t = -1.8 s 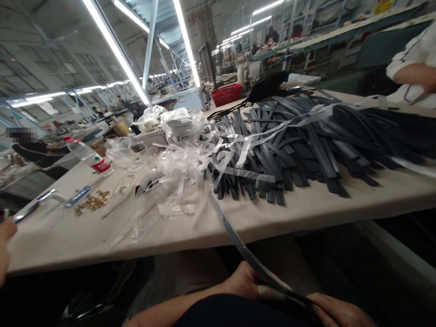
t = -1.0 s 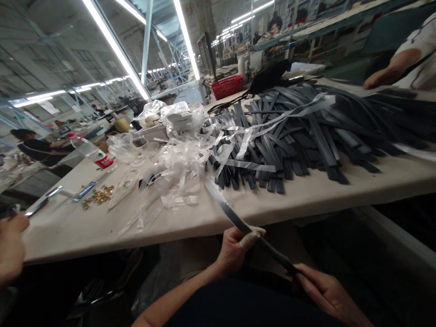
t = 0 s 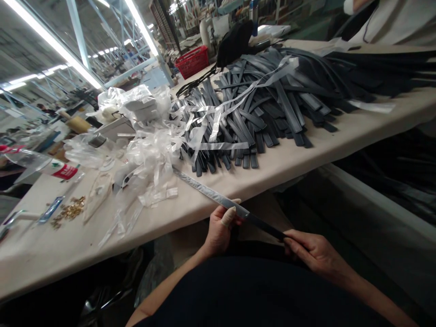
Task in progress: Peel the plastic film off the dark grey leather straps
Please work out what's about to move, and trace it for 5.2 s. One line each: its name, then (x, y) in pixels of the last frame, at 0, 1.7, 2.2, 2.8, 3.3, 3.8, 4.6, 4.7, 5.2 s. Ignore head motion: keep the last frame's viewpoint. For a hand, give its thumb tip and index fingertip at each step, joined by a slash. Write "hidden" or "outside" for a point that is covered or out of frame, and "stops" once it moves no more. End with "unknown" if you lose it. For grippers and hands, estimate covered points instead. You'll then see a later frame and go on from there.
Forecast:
dark grey leather strap in clear film: (242, 213) (254, 221) (255, 210) (229, 215) (213, 206) (215, 205) (217, 202) (219, 202) (220, 205)
left hand: (236, 208)/(239, 202) (281, 239)/(280, 231) (201, 176)/(206, 173) (213, 189)/(223, 187) (187, 184)/(200, 181) (209, 191)/(220, 190) (201, 186)/(209, 185) (212, 192)/(219, 190) (211, 191)/(218, 189)

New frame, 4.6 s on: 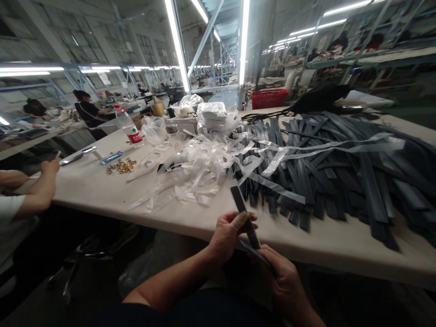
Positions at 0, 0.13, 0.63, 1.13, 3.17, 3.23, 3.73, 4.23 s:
dark grey leather strap in clear film: (253, 240) (254, 241) (254, 245) (294, 241) hidden hidden hidden hidden
left hand: (247, 216)/(251, 218) (254, 227)/(258, 228) (253, 225)/(258, 227) (284, 249)/(284, 253) outside outside (247, 234)/(249, 227) (238, 214)/(239, 211)
right hand: (256, 258)/(252, 263) (258, 259)/(251, 260) (255, 262)/(247, 262) (289, 228)/(273, 227) unknown

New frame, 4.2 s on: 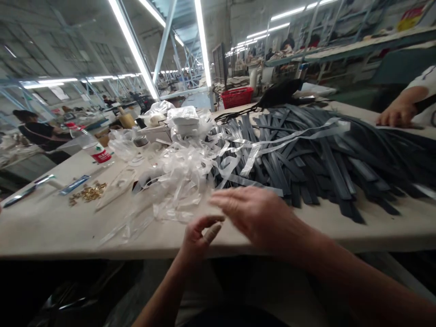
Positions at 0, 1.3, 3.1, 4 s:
dark grey leather strap: hidden hidden (309, 273) (291, 258)
clear plastic film strip: (255, 184) (241, 186) (240, 213) (248, 217)
dark grey leather strap: hidden hidden (282, 252) (276, 272)
left hand: (219, 224)/(220, 219) (248, 231)/(250, 221) (245, 226)/(246, 232) (281, 241)/(278, 247)
right hand: (222, 211)/(208, 204) (246, 195)/(251, 204) outside/(324, 317) (281, 272)/(284, 300)

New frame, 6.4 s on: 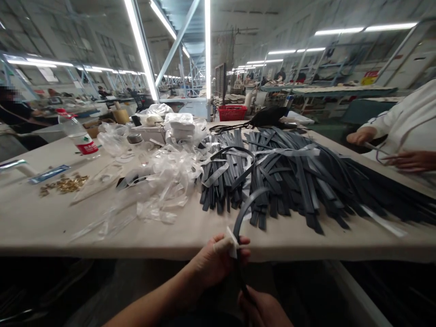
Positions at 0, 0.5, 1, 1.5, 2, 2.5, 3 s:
dark grey leather strap: (238, 254) (264, 264) (294, 269) (270, 265) (265, 240) (312, 304) (284, 302)
clear plastic film strip: (233, 240) (247, 258) (245, 263) (249, 273) (255, 259) (253, 231) (261, 233)
left hand: (234, 236)/(243, 238) outside/(266, 325) (257, 279)/(253, 291) (262, 299)/(260, 299) (270, 299)/(264, 309) (263, 246)/(260, 254) (277, 254)/(275, 258)
right hand: (239, 295)/(239, 313) (278, 258)/(261, 249) (285, 263)/(271, 275) (260, 266)/(245, 275) (255, 256)/(251, 249) (300, 303)/outside (275, 305)/outside

